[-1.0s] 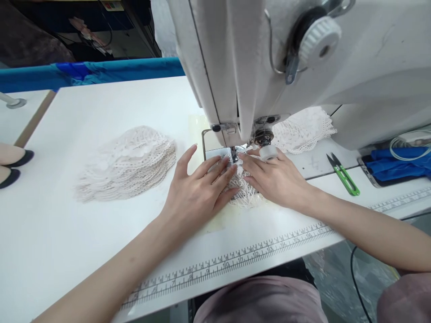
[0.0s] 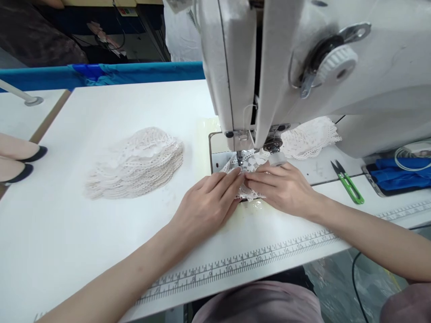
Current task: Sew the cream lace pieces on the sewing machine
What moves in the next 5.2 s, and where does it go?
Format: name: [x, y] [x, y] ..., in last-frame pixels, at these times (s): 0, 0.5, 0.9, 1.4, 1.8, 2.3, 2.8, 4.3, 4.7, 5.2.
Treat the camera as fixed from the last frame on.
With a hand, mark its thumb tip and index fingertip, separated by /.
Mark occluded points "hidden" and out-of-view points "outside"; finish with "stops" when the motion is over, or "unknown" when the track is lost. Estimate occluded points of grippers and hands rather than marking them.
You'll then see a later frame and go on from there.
cream lace piece: [246, 174] [246, 179] [245, 177] [244, 178] [241, 169] [237, 162] [235, 159] [199, 180] [231, 206] [226, 200]
left hand: [236, 195]/[244, 180] [235, 195]/[243, 182] [236, 188]/[244, 175] [235, 185]/[242, 170] [238, 190]/[244, 177] [242, 194]/[245, 180] [238, 190]/[244, 175] [235, 202]/[252, 194] [235, 188]/[232, 193] [227, 166]/[222, 179]
right hand: [259, 182]/[248, 184] [259, 183]/[249, 188] [259, 179]/[248, 183] [257, 179]/[245, 181] [254, 181]/[244, 180] [254, 183]/[247, 180] [251, 181]/[246, 174] [258, 169]/[260, 171] [241, 203]/[238, 185] [241, 205]/[241, 191]

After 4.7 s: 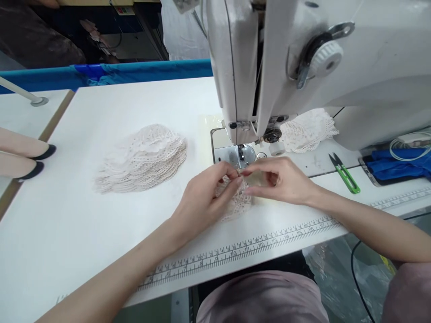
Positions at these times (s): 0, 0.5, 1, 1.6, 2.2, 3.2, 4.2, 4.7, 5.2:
cream lace piece: [234, 196] [229, 189] [228, 191] [228, 196] [229, 196] [231, 208] [234, 196] [235, 193] [235, 191]
left hand: [237, 179]/[234, 184] [229, 157]/[224, 171] [235, 178]/[235, 182] [233, 183]/[230, 186] [231, 184]/[233, 189] [238, 187]/[234, 176] [238, 178]/[245, 169] [238, 177]/[245, 168] [237, 175]/[248, 165]
right hand: [243, 192]/[240, 177] [243, 194]/[243, 181] [248, 181]/[249, 173] [251, 182]/[245, 180] [251, 184]/[243, 185] [251, 173]/[248, 179] [256, 166]/[249, 162] [253, 166]/[249, 161] [250, 166]/[249, 161]

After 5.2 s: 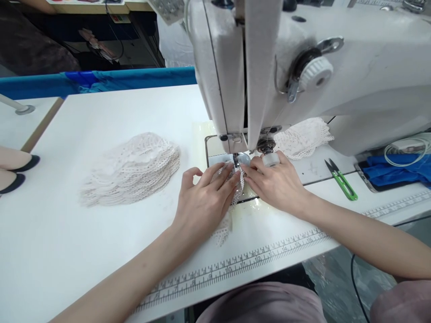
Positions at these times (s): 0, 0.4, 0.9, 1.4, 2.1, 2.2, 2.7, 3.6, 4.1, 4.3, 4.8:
cream lace piece: [231, 202] [225, 178] [225, 175] [228, 167] [221, 172] [221, 172] [215, 165] [215, 161] stops
left hand: [233, 185]/[244, 174] [248, 208]/[237, 195] [224, 190]/[228, 194] [236, 177]/[238, 184] [231, 193]/[242, 186] [231, 193]/[242, 186] [232, 181]/[241, 175] [233, 186]/[241, 177] [233, 187]/[244, 178] [232, 186]/[244, 177] [232, 184]/[242, 174]
right hand: [247, 174]/[245, 169] [254, 179]/[244, 179] [245, 183]/[242, 183] [247, 169]/[243, 172] [252, 180]/[248, 186] [252, 180]/[248, 186] [252, 173]/[245, 176] [246, 180]/[244, 177] [245, 177]/[243, 172] stops

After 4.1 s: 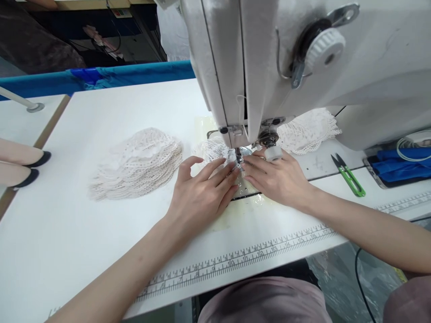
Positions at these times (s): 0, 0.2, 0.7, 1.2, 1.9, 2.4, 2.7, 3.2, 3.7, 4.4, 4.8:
cream lace piece: [217, 155] [217, 155] [215, 153] [222, 153] [250, 178] [252, 174] [251, 171] [252, 169] [254, 163] [250, 161] [250, 158]
left hand: [235, 182]/[246, 173] [234, 182]/[246, 173] [234, 179]/[244, 170] [224, 174]/[229, 162] [224, 178]/[242, 169] [231, 185]/[247, 175] [234, 186]/[248, 175] [234, 186]/[250, 174] [234, 190]/[248, 182] [234, 185]/[247, 178] [236, 171]/[244, 169]
right hand: [247, 173]/[245, 167] [248, 173]/[246, 167] [248, 172]/[246, 165] [242, 188]/[229, 180] [260, 171]/[246, 172] [254, 166]/[247, 157] [249, 167]/[244, 155] [257, 167]/[247, 164] [260, 173]/[248, 177] [251, 182]/[244, 174] [254, 163]/[247, 166]

